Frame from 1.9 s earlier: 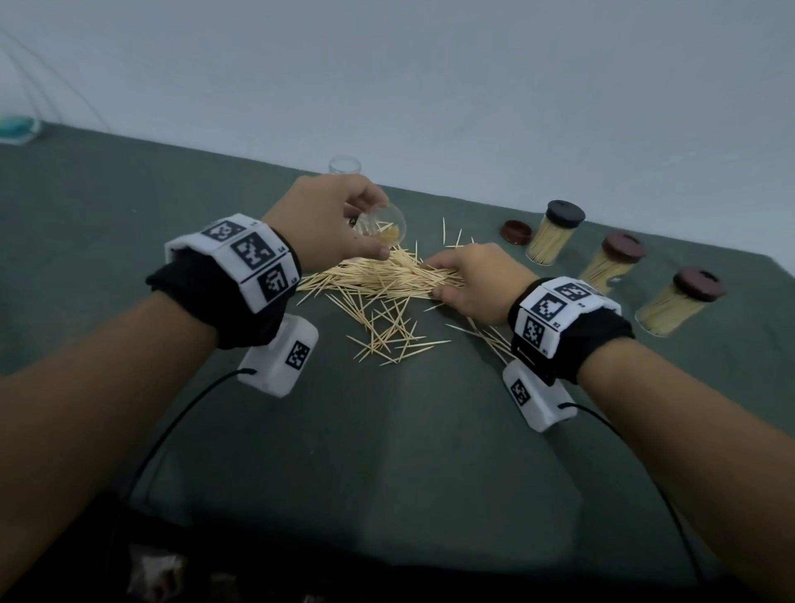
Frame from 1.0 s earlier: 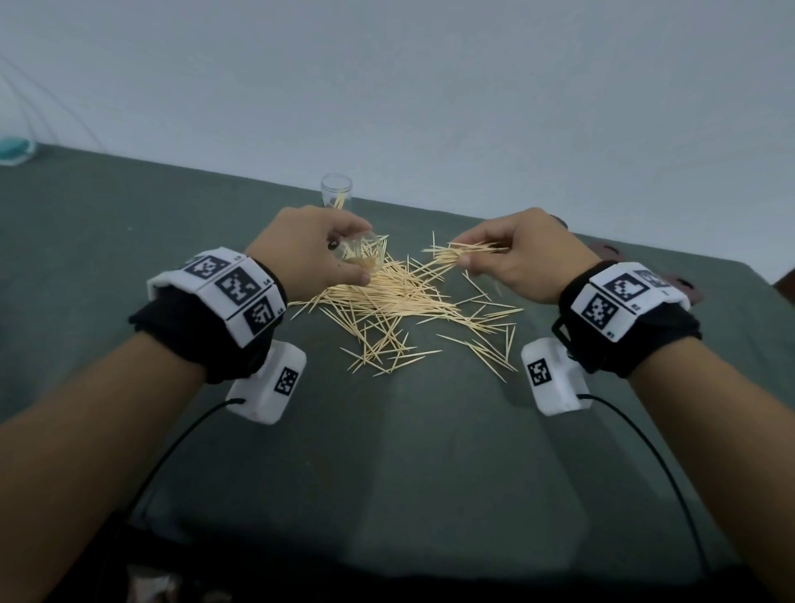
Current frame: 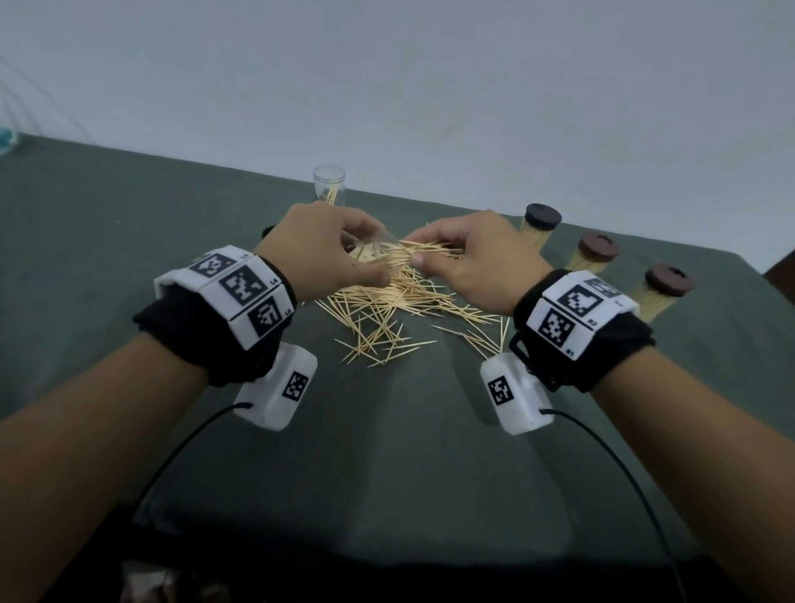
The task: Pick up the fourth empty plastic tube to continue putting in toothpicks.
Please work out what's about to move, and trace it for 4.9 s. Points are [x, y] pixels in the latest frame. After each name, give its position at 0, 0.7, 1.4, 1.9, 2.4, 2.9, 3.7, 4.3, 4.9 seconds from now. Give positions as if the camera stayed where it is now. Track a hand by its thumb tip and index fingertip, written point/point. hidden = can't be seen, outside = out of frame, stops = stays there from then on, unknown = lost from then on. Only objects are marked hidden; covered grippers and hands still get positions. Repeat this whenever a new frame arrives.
clear plastic tube with toothpicks: [370, 251] [379, 259] [380, 265] [384, 264] [388, 270] [391, 270] [396, 266] [395, 257] [405, 262]
bunch of toothpicks: [420, 250] [409, 260] [397, 264] [394, 264] [400, 268] [400, 268] hidden hidden hidden
left hand: [397, 279]/[390, 238] [402, 282]/[396, 246] [412, 286]/[405, 247] [416, 284]/[408, 247] [415, 293]/[409, 256] [417, 293]/[411, 255] [420, 291]/[416, 244] [412, 289]/[412, 238] [421, 294]/[425, 240]
right hand: [410, 254]/[402, 245] [412, 264]/[395, 245] [406, 254]/[398, 251] [400, 258]/[396, 248] [408, 269]/[397, 252] [411, 262]/[400, 251] [449, 255]/[406, 252] [446, 264]/[403, 257] [436, 291]/[396, 266]

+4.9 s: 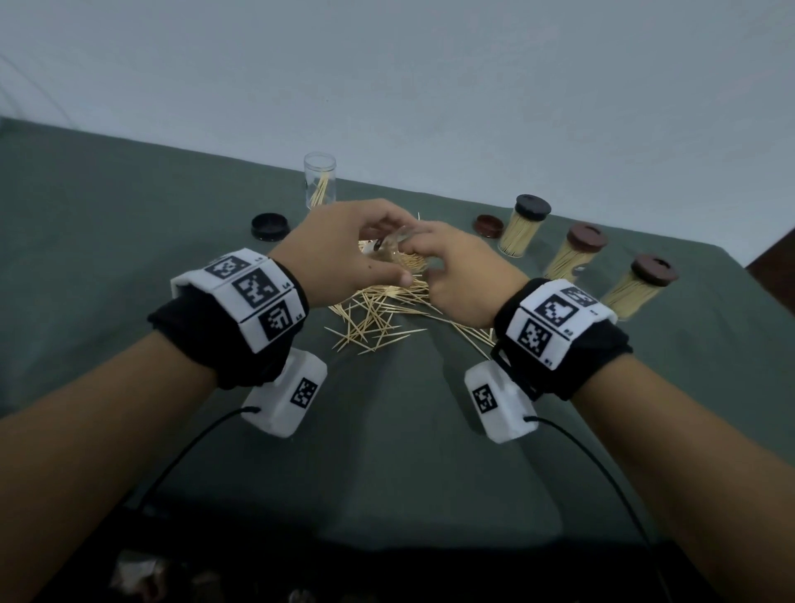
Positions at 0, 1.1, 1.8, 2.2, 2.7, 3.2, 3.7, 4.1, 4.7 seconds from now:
clear plastic tube with toothpicks: [396, 250] [343, 212] [344, 209] [343, 213] [353, 221] [355, 236] [361, 253] [370, 246] [377, 252]
bunch of toothpicks: hidden hidden [384, 263] [387, 262] [424, 259] [444, 246] [403, 251] [390, 246] [388, 255]
left hand: [412, 281]/[416, 228] [359, 238]/[345, 193] [360, 235]/[344, 191] [359, 236]/[345, 192] [365, 246]/[357, 203] [368, 264]/[368, 212] [382, 282]/[388, 233] [393, 270]/[388, 231] [405, 277]/[398, 236]
right hand: [427, 279]/[387, 254] [369, 302]/[376, 237] [383, 281]/[378, 249] [393, 269]/[381, 260] [432, 261]/[427, 253] [460, 249]/[449, 241] [425, 250]/[404, 243] [414, 250]/[392, 242] [399, 258]/[379, 253]

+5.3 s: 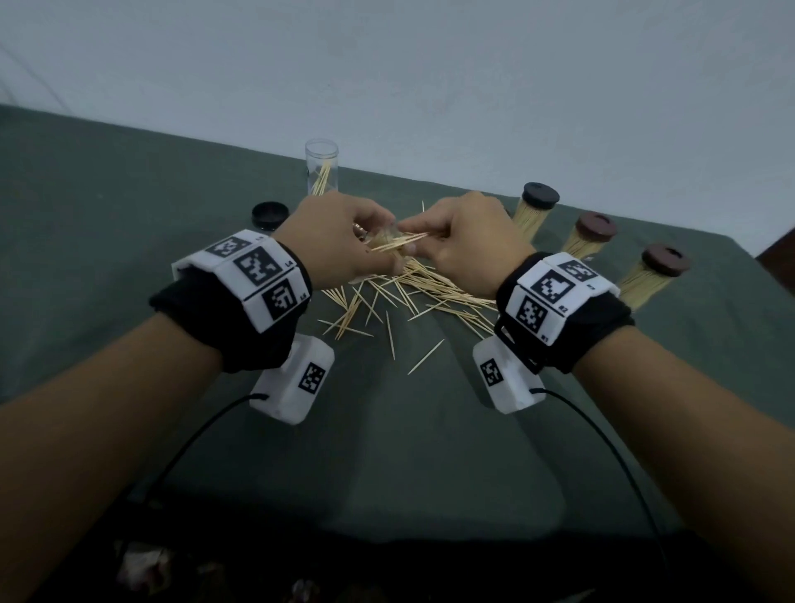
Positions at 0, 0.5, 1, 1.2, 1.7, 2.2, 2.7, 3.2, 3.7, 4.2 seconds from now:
clear plastic tube with toothpicks: [379, 241] [380, 243] [380, 240] [375, 238] [369, 233] [383, 240] [386, 228] stops
left hand: [407, 263]/[398, 225] [409, 266]/[402, 229] [410, 263]/[398, 220] [407, 260]/[396, 220] [401, 254]/[387, 214] [410, 262]/[403, 218] [404, 256]/[401, 205] stops
right hand: [407, 243]/[395, 225] [401, 240]/[396, 225] [404, 237]/[396, 229] [416, 236]/[397, 228] [401, 211]/[401, 236] [409, 227]/[396, 220] [457, 233]/[409, 236] [457, 236]/[404, 225] [449, 236]/[404, 228] [452, 246]/[401, 241]

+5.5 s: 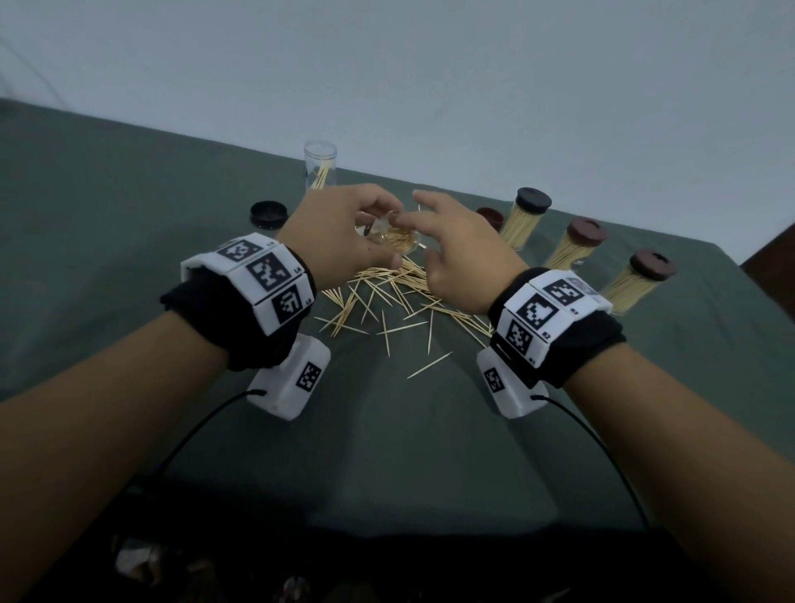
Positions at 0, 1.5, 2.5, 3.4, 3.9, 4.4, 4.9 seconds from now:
clear plastic tube with toothpicks: [390, 234] [384, 240] [363, 204] [371, 229] [371, 230] [366, 222] [363, 222]
left hand: [405, 263]/[402, 211] [394, 272]/[392, 219] [373, 228]/[367, 182] [380, 262]/[380, 210] [379, 261]/[378, 210] [373, 253]/[371, 204] [372, 251]/[370, 205]
right hand: [431, 258]/[392, 218] [466, 313]/[461, 288] [425, 227]/[422, 223] [423, 330]/[412, 322] [440, 312]/[441, 262] [405, 284]/[401, 253] [410, 273]/[398, 259]

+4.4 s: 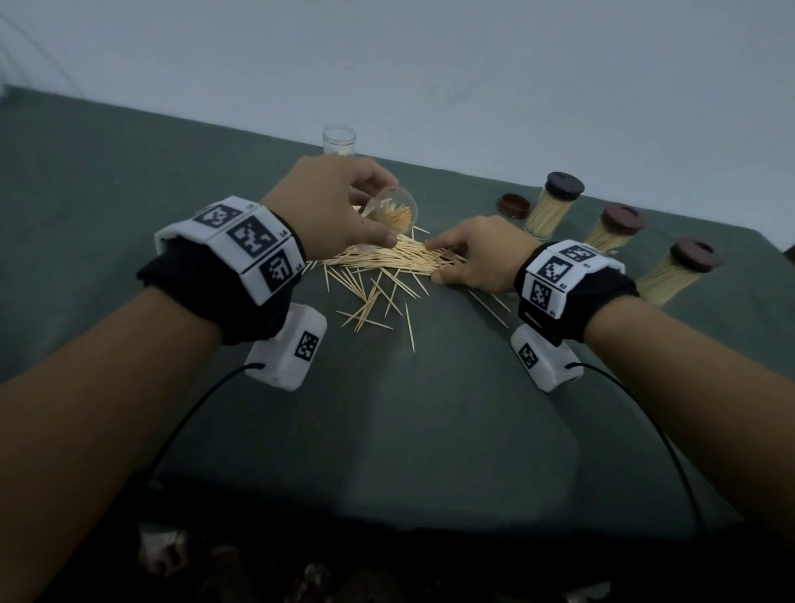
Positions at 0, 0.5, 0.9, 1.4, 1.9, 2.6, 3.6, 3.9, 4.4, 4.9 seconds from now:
clear plastic tube with toothpicks: [391, 211] [388, 211] [392, 211] [382, 208] [365, 211] [373, 220] [391, 226] [391, 222] [396, 226] [400, 225]
bunch of toothpicks: [427, 259] [424, 257] [422, 257] [438, 250] [450, 223] [434, 197] [424, 227] [421, 218] [414, 223] [415, 220]
left hand: [399, 244]/[396, 192] [398, 242]/[395, 192] [402, 243]/[399, 191] [393, 237]/[390, 186] [379, 238]/[382, 183] [395, 246]/[388, 194] [416, 250]/[409, 203] [417, 242]/[408, 200] [421, 248]/[413, 207] [426, 248]/[417, 209]
right hand: [430, 276]/[424, 243] [435, 264]/[421, 250] [433, 265]/[421, 250] [447, 253]/[440, 238] [455, 230]/[445, 217] [440, 205]/[429, 187] [418, 235]/[405, 218] [418, 225]/[412, 209] [418, 224]/[413, 210] [420, 221]/[412, 200]

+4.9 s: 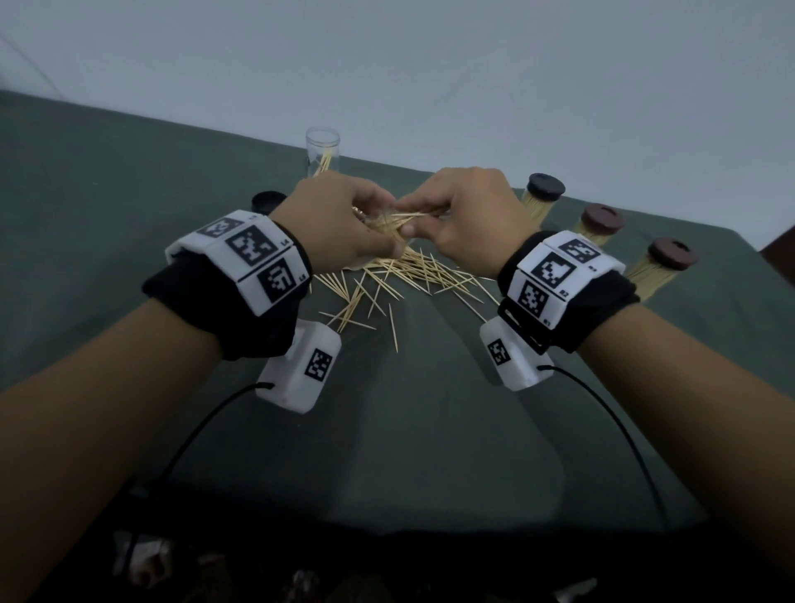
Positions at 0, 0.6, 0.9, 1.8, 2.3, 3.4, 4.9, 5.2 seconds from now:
clear plastic tube with toothpicks: [380, 226] [377, 227] [392, 230] [384, 216] [383, 220] [368, 198] [352, 195] [352, 196]
bunch of toothpicks: hidden hidden hidden hidden hidden hidden [373, 243] [392, 244]
left hand: [406, 248]/[398, 210] [406, 244]/[394, 207] [414, 250]/[408, 210] [405, 240]/[395, 195] [404, 243]/[396, 199] [385, 224]/[375, 179] [367, 218]/[354, 173] [367, 221]/[357, 176]
right hand: [400, 222]/[392, 201] [416, 210]/[393, 203] [403, 211]/[399, 204] [444, 213]/[398, 203] [444, 215]/[390, 199] [437, 305]/[428, 238] [383, 250]/[373, 234] [404, 249]/[393, 237]

